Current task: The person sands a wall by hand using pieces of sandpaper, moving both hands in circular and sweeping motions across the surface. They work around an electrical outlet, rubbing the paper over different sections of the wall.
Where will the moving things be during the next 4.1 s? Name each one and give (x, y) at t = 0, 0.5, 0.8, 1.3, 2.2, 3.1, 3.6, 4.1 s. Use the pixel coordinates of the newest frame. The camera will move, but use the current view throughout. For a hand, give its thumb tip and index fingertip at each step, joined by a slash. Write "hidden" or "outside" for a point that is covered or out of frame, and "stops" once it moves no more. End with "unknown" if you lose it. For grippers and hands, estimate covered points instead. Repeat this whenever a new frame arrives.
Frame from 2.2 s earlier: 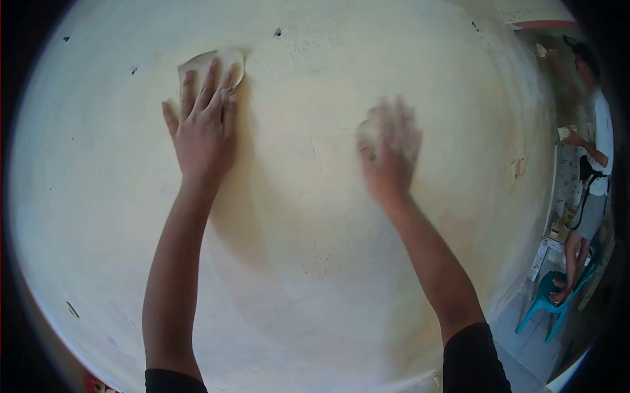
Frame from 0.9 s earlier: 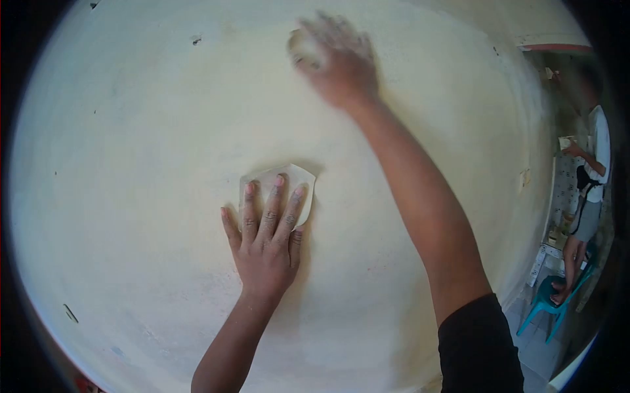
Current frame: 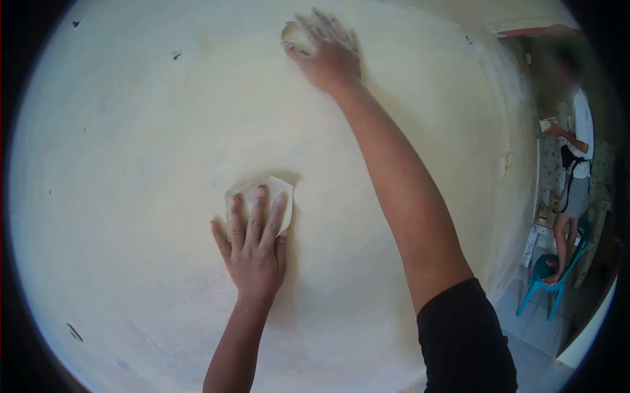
beige sandpaper sheet: (260, 206) (264, 102) (326, 51) (358, 56) (278, 164) (109, 252) stops
beige sandpaper sheet: (307, 38) (373, 45) (402, 51) (435, 47) (446, 83) (268, 196) (275, 236) (315, 274)
left hand: (280, 229)/(277, 199) (287, 125)/(282, 95) (341, 66)/(334, 42) (373, 76)/(370, 53) (299, 183)/(290, 155) (128, 268)/(121, 244) stops

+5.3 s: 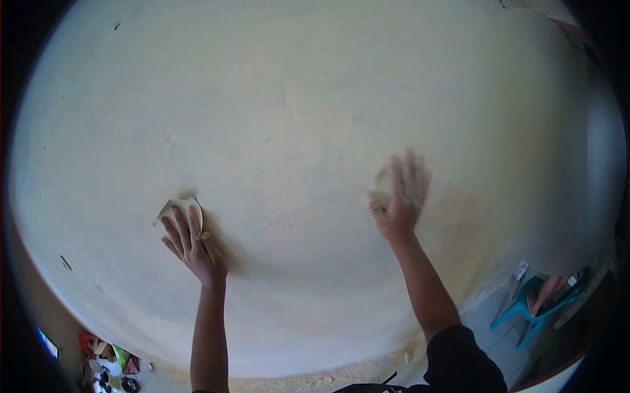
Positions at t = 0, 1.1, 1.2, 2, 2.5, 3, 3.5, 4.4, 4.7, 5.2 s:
beige sandpaper sheet: (180, 217) (233, 268) (232, 254) (297, 232) (373, 179) (406, 161) (370, 173) (250, 239) (183, 252) (149, 274)
beige sandpaper sheet: (396, 187) (390, 210) (347, 209) (425, 199) (463, 171) (490, 157) (492, 157) (425, 187) (302, 241) (274, 252)
left hand: (204, 233)/(193, 211) (249, 273)/(237, 256) (250, 262)/(240, 244) (312, 242)/(304, 220) (389, 195)/(382, 173) (416, 182)/(413, 159) (383, 189)/(379, 164) (268, 246)/(255, 229) (200, 259)/(189, 242) (158, 279)/(150, 266)
right hand: (370, 199)/(388, 165) (367, 208)/(391, 179) (339, 212)/(351, 174) (404, 208)/(414, 178) (448, 175)/(461, 146) (478, 159)/(489, 138) (476, 161)/(491, 139) (409, 186)/(429, 158) (285, 248)/(308, 215) unknown

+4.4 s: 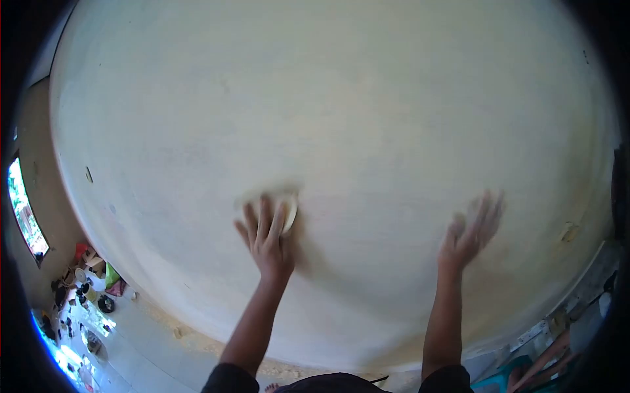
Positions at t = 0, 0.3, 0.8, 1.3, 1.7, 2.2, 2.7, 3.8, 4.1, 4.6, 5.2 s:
beige sandpaper sheet: (269, 211) (198, 200) (160, 210) (156, 221) (152, 232) (125, 223) (109, 200) (97, 203) (90, 190) (91, 197) (88, 196)
beige sandpaper sheet: (472, 222) (322, 232) (288, 233) (260, 233) (234, 230) (172, 239) (140, 224) (105, 195) (97, 190) (103, 199) (94, 201)
left hand: (285, 226)/(278, 203) (213, 214)/(208, 193) (166, 218)/(164, 203) (163, 228)/(159, 214) (160, 238)/(156, 225) (129, 227)/(128, 217) (110, 206)/(112, 197) (98, 206)/(100, 200) (92, 194)/(92, 187) (94, 203)/(93, 195) (89, 200)/(89, 194)
right hand: (456, 215)/(487, 191) (301, 233)/(338, 207) unknown

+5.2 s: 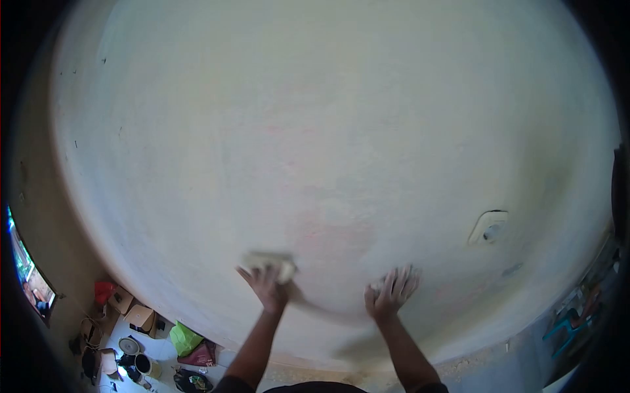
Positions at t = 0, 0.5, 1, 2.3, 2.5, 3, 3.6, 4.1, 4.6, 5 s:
beige sandpaper sheet: (269, 267) (205, 224) (184, 228) (213, 223) (226, 244) (246, 238) (216, 226) (205, 170) (244, 35) outside
beige sandpaper sheet: (392, 284) (321, 246) (211, 173) (229, 100) (229, 175) (188, 115) (215, 20) (261, 11) (388, 44) (499, 89)
left hand: (277, 277)/(276, 262) (217, 235)/(212, 216) (197, 238)/(190, 219) (222, 241)/(218, 219) (236, 259)/(232, 238) (248, 254)/(250, 234) (227, 238)/(224, 218) (216, 187)/(212, 162) (254, 60)/(255, 34) (404, 22)/outside
right hand: (371, 285)/(396, 266) (299, 250)/(313, 220) (208, 187)/(192, 156) (222, 129)/(207, 88) (223, 191)/(206, 155) (185, 137)/(164, 110) (192, 41)/(191, 7) (242, 21)/outside (373, 65)/(372, 14) (485, 108)/(488, 66)

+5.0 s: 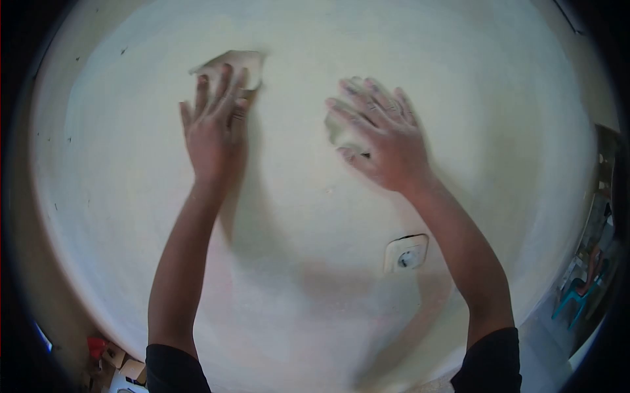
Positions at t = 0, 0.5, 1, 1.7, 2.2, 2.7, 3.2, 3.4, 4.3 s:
beige sandpaper sheet: (228, 75) (352, 60) (377, 134) (399, 178) (455, 170) (455, 208) (452, 261) (428, 298) (308, 299)
beige sandpaper sheet: (356, 119) (484, 136) (512, 159) (490, 186) (514, 177) (513, 185) (490, 233) (514, 206) (467, 267)
left hand: (240, 98)/(241, 72) (365, 88)/(366, 62) (378, 156)/(384, 131) (401, 199)/(409, 175) (457, 190)/(462, 166) (455, 226)/(461, 200) (451, 276)/(459, 259) (425, 309)/(430, 299) (322, 304)/(319, 292)
right hand: (346, 144)/(334, 102) (467, 143)/(477, 112) (497, 159)/(510, 136) (475, 201)/(483, 173) (502, 195)/(507, 171) (509, 204)/(509, 191) (489, 242)/(487, 229) (506, 221)/(506, 206) (452, 283)/(452, 271)

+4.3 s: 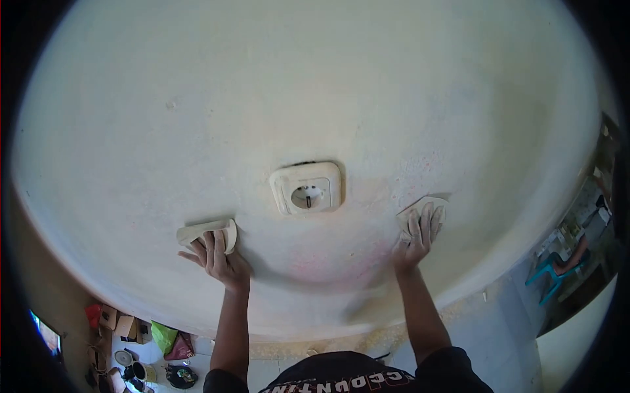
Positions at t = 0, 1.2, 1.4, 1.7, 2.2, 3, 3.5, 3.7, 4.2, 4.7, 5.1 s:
beige sandpaper sheet: (209, 237) (333, 265) (342, 269) (381, 254) (427, 237) (369, 247) (366, 251) (366, 253) (364, 255) (398, 244) (434, 229)
beige sandpaper sheet: (421, 215) (454, 218) (447, 241) (467, 226) (498, 212) (450, 226) (451, 224) (440, 242) (448, 232) (474, 224) (537, 224)
left hand: (226, 243)/(220, 228) (345, 267)/(342, 254) (353, 271)/(351, 258) (390, 262)/(392, 248) (433, 243)/(439, 231) (382, 248)/(379, 233) (372, 260)/(380, 243) (372, 261)/(380, 246) (367, 262)/(376, 247) (407, 251)/(407, 236) (442, 236)/(442, 221)
right hand: (399, 233)/(400, 216) (446, 229)/(442, 219) (439, 250)/(436, 241) (465, 229)/(463, 221) (487, 225)/(483, 213) (438, 238)/(435, 228) (438, 233)/(439, 223) (425, 248)/(427, 241) (435, 239)/(435, 230) (477, 219)/(477, 208) (527, 234)/(526, 221)

